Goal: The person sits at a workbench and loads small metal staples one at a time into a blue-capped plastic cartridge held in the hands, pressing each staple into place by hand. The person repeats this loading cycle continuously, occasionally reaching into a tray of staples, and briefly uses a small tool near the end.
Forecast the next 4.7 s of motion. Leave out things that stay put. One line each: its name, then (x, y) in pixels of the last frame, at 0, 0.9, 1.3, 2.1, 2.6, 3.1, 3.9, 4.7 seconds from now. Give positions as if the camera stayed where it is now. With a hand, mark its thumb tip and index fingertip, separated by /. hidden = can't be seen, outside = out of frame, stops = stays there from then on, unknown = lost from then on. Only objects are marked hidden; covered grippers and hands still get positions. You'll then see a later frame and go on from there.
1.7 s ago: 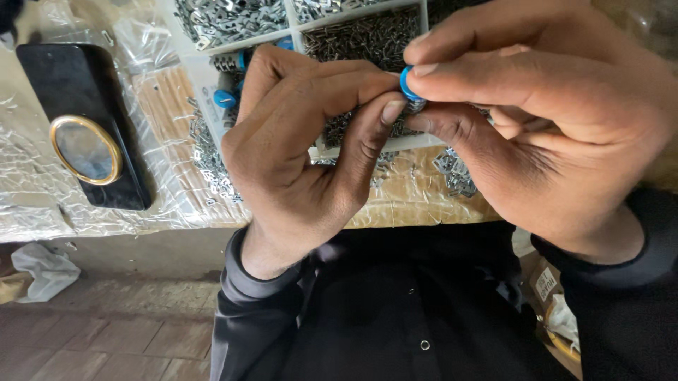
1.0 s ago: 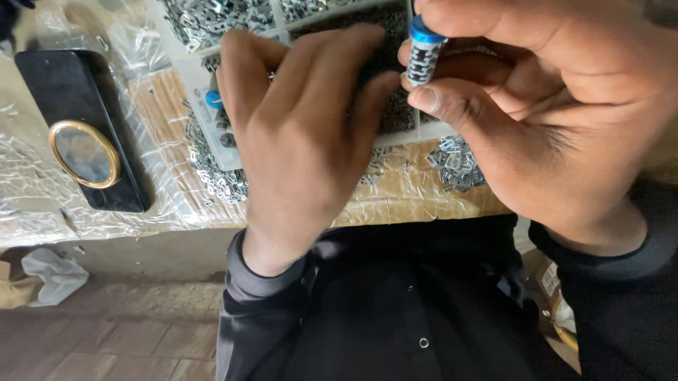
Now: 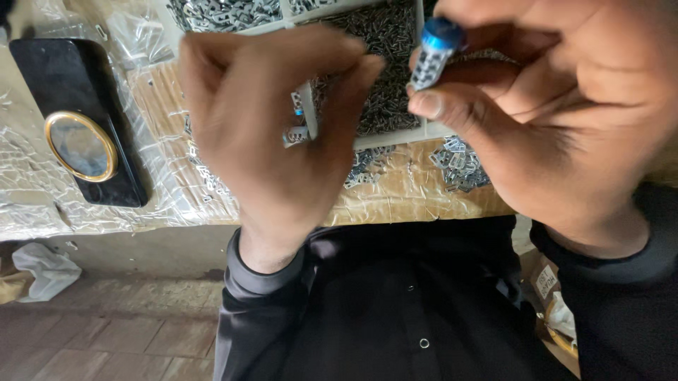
blue-capped grey slotted cartridge: (433, 55) (415, 83) (426, 63) (426, 91) (657, 207) (482, 254) (604, 179) (427, 292)
left hand: (403, 83)/(371, 57) (387, 99)/(348, 72) (386, 66)/(374, 55) (395, 105)/(356, 96) (520, 193)/(523, 173) unknown
right hand: (426, 98)/(446, 48) (432, 94)/(437, 56) (435, 96)/(441, 53) (425, 101)/(450, 69) (582, 220)/(658, 151) (469, 270)/(491, 248) (564, 195)/(633, 169) (420, 304)/(428, 275)

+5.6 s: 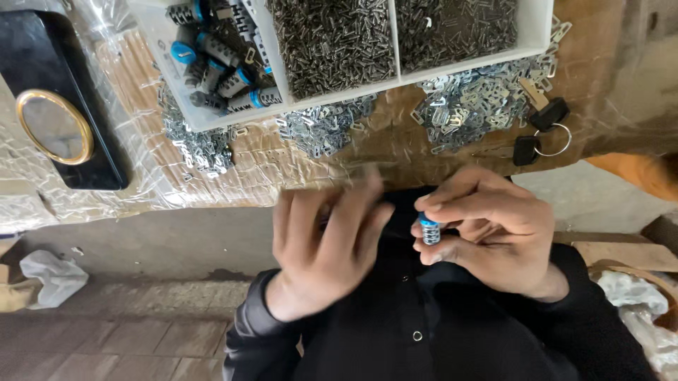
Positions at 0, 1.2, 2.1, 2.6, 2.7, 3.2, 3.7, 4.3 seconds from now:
blue-capped grey slotted cartridge: (430, 230) (400, 229) (434, 241) (404, 241) (403, 241) (401, 238) (405, 232) (411, 223)
left hand: (395, 215)/(373, 183) (334, 211)/(335, 206) (336, 189)/(341, 171) (320, 184)/(321, 163) (320, 178)/(320, 156) (318, 166)/(313, 140) (313, 165)/(296, 134) (401, 234)/(390, 224)
right hand: (432, 248)/(428, 213) (398, 248)/(401, 214) (431, 257)/(436, 222) (405, 260)/(406, 232) (404, 258)/(405, 230) (403, 260)/(403, 226) (406, 253)/(407, 218) (414, 247)/(412, 208)

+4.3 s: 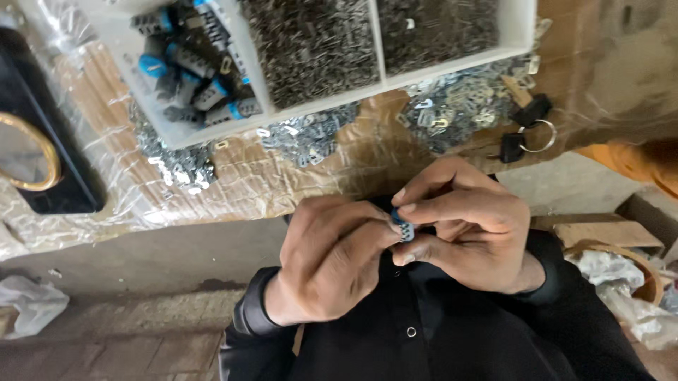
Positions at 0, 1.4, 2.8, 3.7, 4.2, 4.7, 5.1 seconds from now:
blue-capped grey slotted cartridge: (404, 225) (412, 234) (379, 265) (387, 245) (410, 221) (449, 230) (431, 228)
left hand: (395, 237)/(383, 229) (407, 235)/(403, 233) (373, 275)/(362, 249) (285, 223)/(283, 219) (401, 235)/(406, 232) (404, 195)/(394, 161) (342, 208)/(337, 210)
right hand: (408, 250)/(404, 211) (417, 253)/(415, 216) (378, 281)/(367, 246) (390, 264)/(384, 221) (410, 240)/(412, 205) (445, 252)/(447, 213) (434, 248)/(436, 206)

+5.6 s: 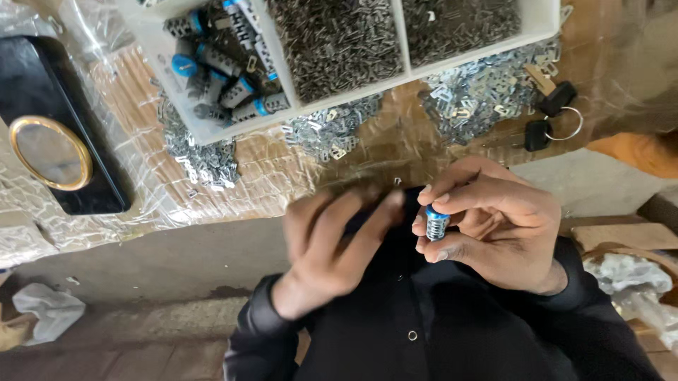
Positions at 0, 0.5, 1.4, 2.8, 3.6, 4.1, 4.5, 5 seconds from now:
blue-capped grey slotted cartridge: (436, 222) (417, 221) (459, 228) (400, 286) hidden hidden hidden hidden
two black-headed keys on a ring: (553, 116) (553, 116) (553, 116) (363, 322) hidden hidden hidden hidden
left hand: (380, 213)/(385, 201) (385, 245)/(381, 240) (457, 250)/(475, 234) (376, 310)/(381, 299) (326, 42)/(307, 20) (351, 29)/(329, 9) (358, 31)/(332, 20) (373, 34)/(352, 7)
right hand: (439, 246)/(442, 203) (419, 247)/(424, 204) (464, 266)/(469, 227) (406, 290)/(394, 242) outside outside (401, 8)/outside (403, 14)/outside

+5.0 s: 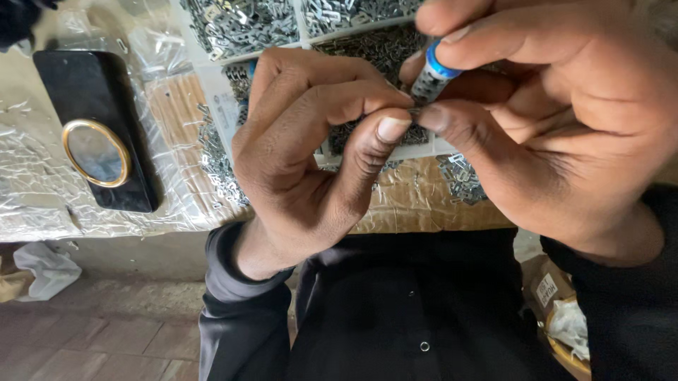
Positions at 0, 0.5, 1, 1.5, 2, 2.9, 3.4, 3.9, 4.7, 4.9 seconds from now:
blue-capped grey slotted cartridge: (433, 75) (416, 101) (416, 97) (414, 103) (415, 99) (417, 104) (430, 80) (429, 73) (423, 98) (440, 71)
left hand: (408, 120)/(394, 95) (399, 111)/(385, 94) (398, 121)/(382, 97) (400, 121)/(383, 102) (390, 119)/(377, 104) (398, 134)/(383, 112) (390, 103)/(369, 90) (389, 76)/(378, 59) (396, 116)/(373, 107) (392, 85)/(379, 73)
right hand: (437, 101)/(461, 33) (434, 109)/(435, 76) (432, 110)/(429, 62) (425, 120)/(435, 79) (431, 112)/(437, 56) (425, 121)/(442, 64) (418, 105)/(422, 45) (437, 107)/(460, 65) (431, 116)/(451, 65) (436, 110)/(468, 46)

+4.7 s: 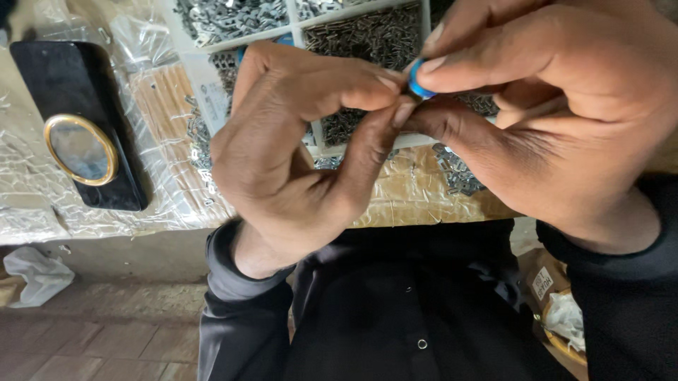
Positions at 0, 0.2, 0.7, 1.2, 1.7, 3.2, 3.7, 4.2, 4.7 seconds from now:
blue-capped grey slotted cartridge: (420, 84) (437, 55) (427, 75) (406, 82) (426, 65) (411, 90) (436, 37) (428, 89) (416, 88)
left hand: (391, 102)/(367, 92) (387, 70)/(373, 56) (384, 99)/(354, 83) (390, 91)/(354, 85) (384, 88)/(356, 76) (376, 107)/(352, 83) (397, 59)/(392, 48) (381, 102)/(343, 82) (392, 103)/(344, 84)
right hand: (427, 103)/(448, 47) (433, 96)/(465, 26) (430, 99)/(451, 42) (430, 98)/(437, 61) (434, 90)/(455, 31) (426, 102)/(428, 64) (442, 91)/(460, 23) (428, 107)/(455, 44) (411, 108)/(429, 61)

